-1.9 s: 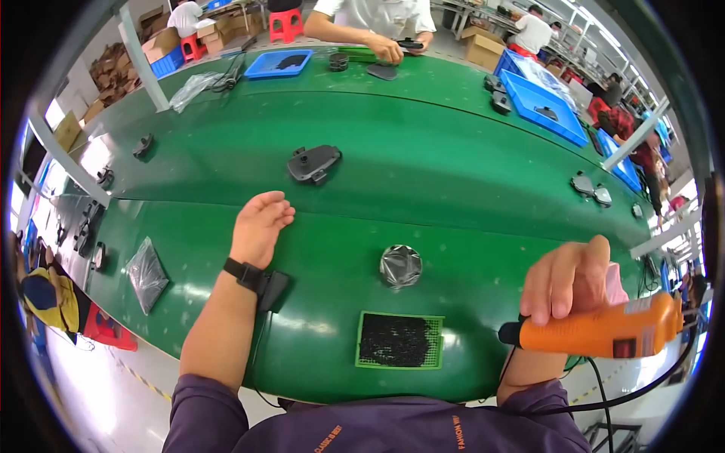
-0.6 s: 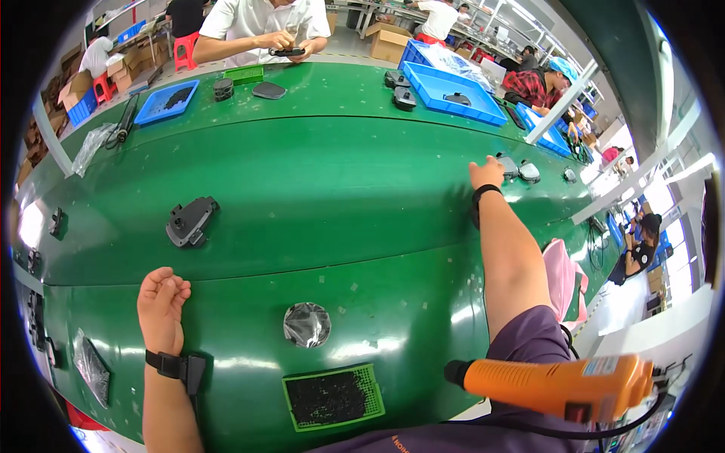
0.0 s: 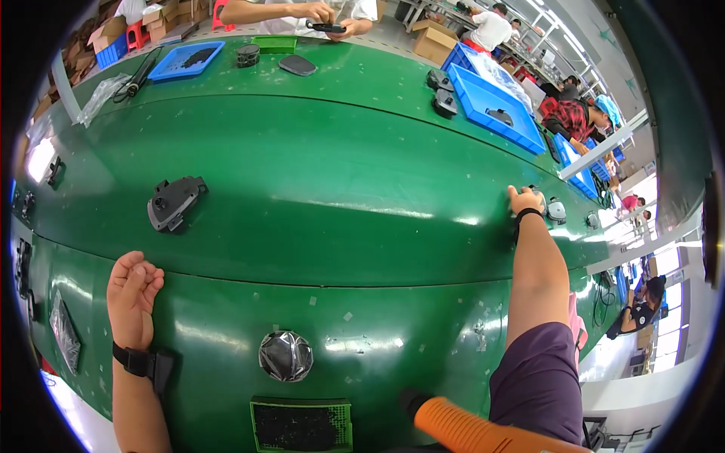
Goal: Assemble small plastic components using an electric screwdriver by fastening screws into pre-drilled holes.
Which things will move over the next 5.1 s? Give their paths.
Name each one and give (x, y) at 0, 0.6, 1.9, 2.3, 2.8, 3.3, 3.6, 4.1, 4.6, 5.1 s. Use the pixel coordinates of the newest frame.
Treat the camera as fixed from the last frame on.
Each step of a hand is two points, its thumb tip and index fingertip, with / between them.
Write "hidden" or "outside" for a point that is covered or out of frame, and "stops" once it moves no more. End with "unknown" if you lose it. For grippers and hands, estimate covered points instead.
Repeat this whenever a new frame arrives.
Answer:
orange electric screwdriver: (487, 436) (487, 436) (487, 436) (487, 436) (568, 326) (572, 298) (546, 313) (533, 358) (539, 304) (522, 301)
dark gray plastic phone holder: (535, 199) (511, 177) (298, 361) (311, 350) (311, 350) (311, 350) (311, 350) (311, 350) (315, 352) (316, 368)
left hand: (138, 265)/(141, 254) (143, 265)/(145, 254) (279, 343)/(277, 318) (311, 438)/(323, 426) (316, 432)/(314, 426) (307, 420)/(303, 416) (313, 396)/(310, 390) (325, 404)/(319, 402) (319, 391)/(315, 344) (317, 408)/(319, 361)
right hand: (510, 191)/(524, 188) (519, 178)/(521, 173) (329, 341)/(324, 319) outside/(603, 422) outside/(586, 338) outside/(613, 294) outside/(486, 342) outside (595, 421)/(523, 325) (515, 407)/(450, 308)

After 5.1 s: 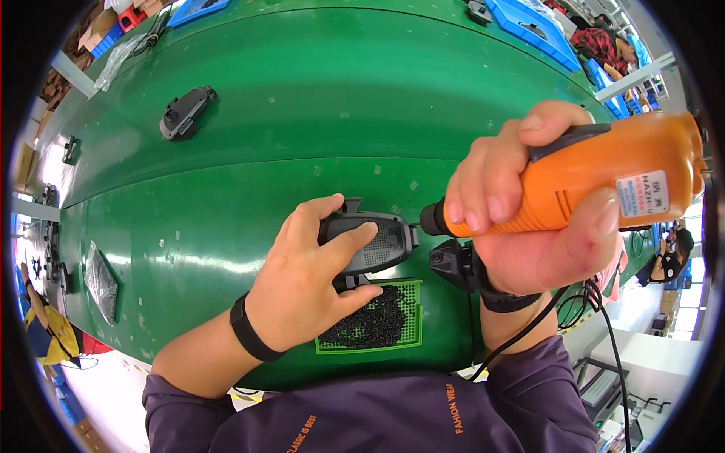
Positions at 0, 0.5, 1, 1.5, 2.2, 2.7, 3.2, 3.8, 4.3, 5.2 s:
orange electric screwdriver: (572, 183) (538, 161) (569, 178) (519, 186) (573, 234) (566, 224) (531, 159) (520, 164) (579, 204) (566, 244)
dark gray plastic phone holder: (366, 242) (370, 242) (372, 240) (372, 237) (381, 231) (380, 233) (381, 232) (380, 232) (387, 224) (387, 224)
left hand: (367, 291)/(371, 230) (370, 291)/(373, 228) (372, 290)/(376, 226) (372, 282)/(376, 226) (388, 270)/(396, 253) (390, 275)/(397, 245) (383, 278)/(390, 242) (384, 276)/(392, 240) (365, 313)/(371, 295) (372, 296)/(370, 292)
right hand: (610, 199)/(516, 109) (534, 167)/(474, 112) (613, 189)/(528, 106) (512, 192)/(483, 161) (652, 279)/(602, 192) (624, 279)/(569, 187) (515, 162)/(481, 126) (504, 182)/(460, 157) (651, 257)/(575, 142) (601, 341)/(524, 212)

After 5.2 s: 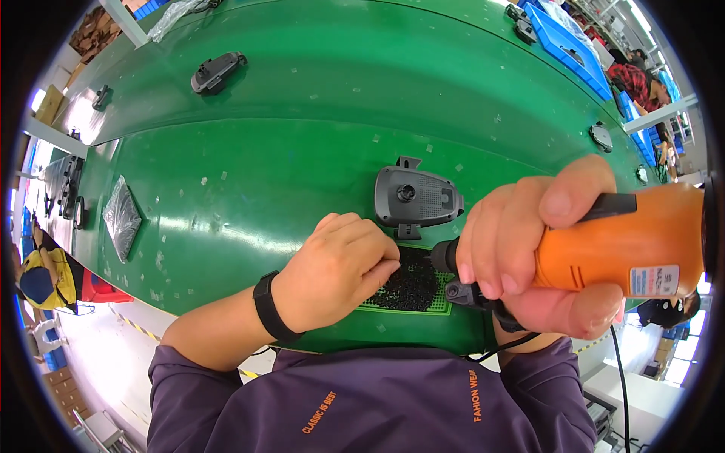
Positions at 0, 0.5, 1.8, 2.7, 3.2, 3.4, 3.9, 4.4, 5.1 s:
orange electric screwdriver: (589, 247) (572, 250) (501, 173) (492, 177) (484, 170) (481, 172) (449, 183) (550, 222) (634, 273)
dark gray plastic phone holder: (417, 197) (417, 197) (414, 195) (411, 193) (407, 190) (406, 190) (399, 190) (408, 192) (423, 194)
left hand: (389, 270)/(387, 265) (394, 267)/(408, 243) (391, 225)/(395, 159) (393, 224)/(392, 156) (391, 223)/(391, 154) (383, 220)/(388, 159) (384, 220)/(386, 163) (384, 226)/(387, 156) (373, 275)/(378, 271)
right hand: (619, 330)/(553, 183) (632, 333)/(586, 207) (541, 206)/(451, 104) (548, 226)/(447, 105) (540, 204)/(438, 97) (552, 218)/(437, 103) (414, 243)/(408, 140) (621, 295)/(547, 142) (649, 346)/(623, 206)

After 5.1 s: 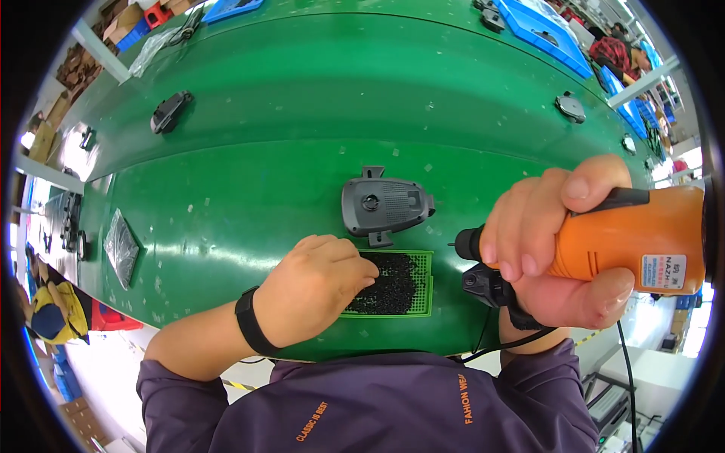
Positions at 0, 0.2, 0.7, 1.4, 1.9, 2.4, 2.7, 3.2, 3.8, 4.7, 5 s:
orange electric screwdriver: (595, 241) (592, 242) (587, 238) (581, 255) (578, 275) (577, 202) (571, 202) (577, 226) (593, 223) (595, 194) (590, 181)
dark gray plastic phone holder: (385, 206) (385, 206) (385, 206) (385, 206) (385, 206) (400, 206) (399, 208) (396, 207) (393, 204) (380, 203) (379, 207)
left hand: (363, 285)/(366, 280) (374, 284)/(369, 277) (372, 282)/(373, 274) (397, 259)/(424, 215) (408, 270)/(443, 236) (383, 242)/(397, 233) (385, 246)/(396, 237) (393, 249)/(404, 235) (395, 246)/(388, 232) (391, 232)/(374, 219) (379, 219)/(362, 209)
right hand: (629, 317)/(573, 176) (627, 304)/(555, 166) (620, 298)/(544, 162) (636, 329)/(583, 191) (611, 371)/(575, 224) (579, 208)/(519, 130) (529, 203)/(508, 134) (550, 232)/(504, 179) (635, 320)/(539, 137) (660, 285)/(490, 62) (659, 239)/(448, 40)

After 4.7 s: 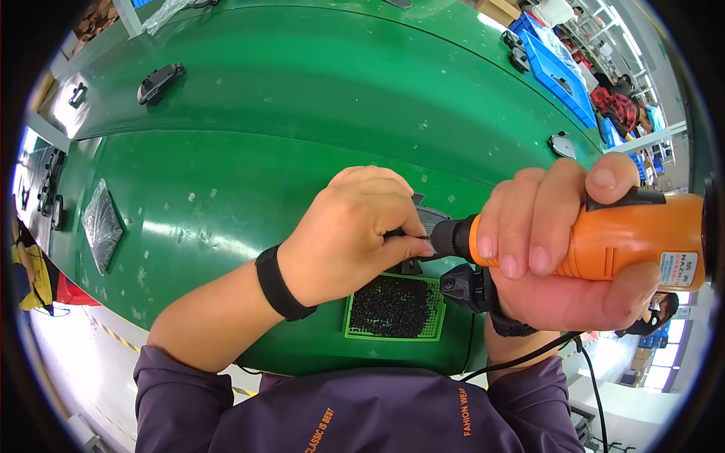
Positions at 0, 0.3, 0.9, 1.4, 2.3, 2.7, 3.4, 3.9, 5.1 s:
orange electric screwdriver: (583, 238) (582, 226) (547, 163) (524, 151) (588, 259) (610, 356) stops
dark gray plastic phone holder: (421, 226) (417, 229) (420, 233) (417, 235) (423, 242) (387, 113) (327, 69) stops
dark gray plastic phone holder: (562, 146) (562, 146) (562, 146) (562, 146) (562, 146) (562, 146) (549, 140) (547, 125) (405, 226)
left hand: (421, 253)/(410, 239) (409, 239)/(399, 228) (399, 245)/(383, 209) (403, 248)/(388, 220) (409, 259)/(409, 224) (358, 103)/(362, 97) (305, 83)/(282, 64) (385, 121)/(381, 99) (400, 207)/(396, 201)
right hand: (653, 309)/(607, 177) (657, 288)/(589, 149) (532, 162)/(486, 111) (488, 156)/(443, 116) (635, 335)/(606, 211) (573, 142)/(563, 131) (555, 147)/(553, 135) (556, 123)/(559, 126) (450, 216)/(439, 211)

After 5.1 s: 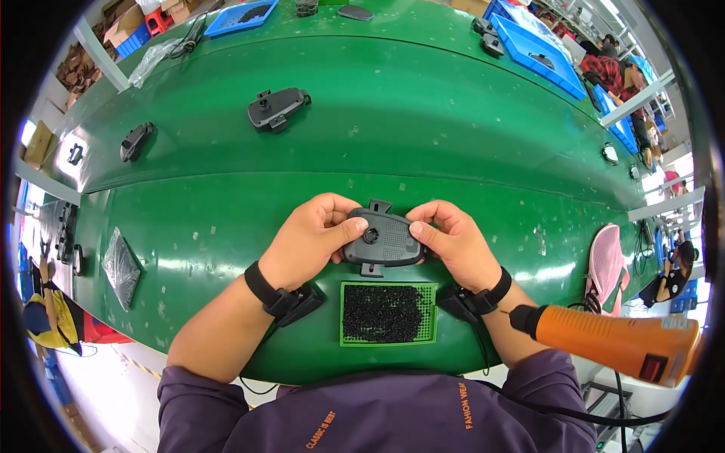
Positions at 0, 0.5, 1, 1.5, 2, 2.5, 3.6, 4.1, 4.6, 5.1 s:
orange electric screwdriver: (612, 342) (612, 342) (621, 271) (608, 244) (593, 273) (590, 264) (542, 171) (590, 233) (588, 249) (590, 253)
dark gray plastic phone holder: (383, 238) (394, 233) (394, 233) (394, 233) (394, 233) (394, 233) (411, 234) (427, 230) (434, 227) (447, 227)
left hand: (363, 222)/(362, 216) (385, 317)/(395, 307) (396, 318)/(397, 312) (407, 315)/(409, 306) (436, 295)/(432, 283) (443, 294)/(442, 280) (421, 268)/(421, 258) (446, 268)/(442, 256) (456, 274)/(453, 258) (456, 268)/(461, 244)
right hand: (416, 223)/(407, 219) (592, 407)/(605, 312) (630, 331)/(620, 182) (673, 284)/(630, 142) (640, 331)/(609, 215) (639, 319)/(594, 203) (516, 165)/(501, 156) (628, 241)/(582, 169) (634, 271)/(592, 189) (624, 270)/(589, 184)

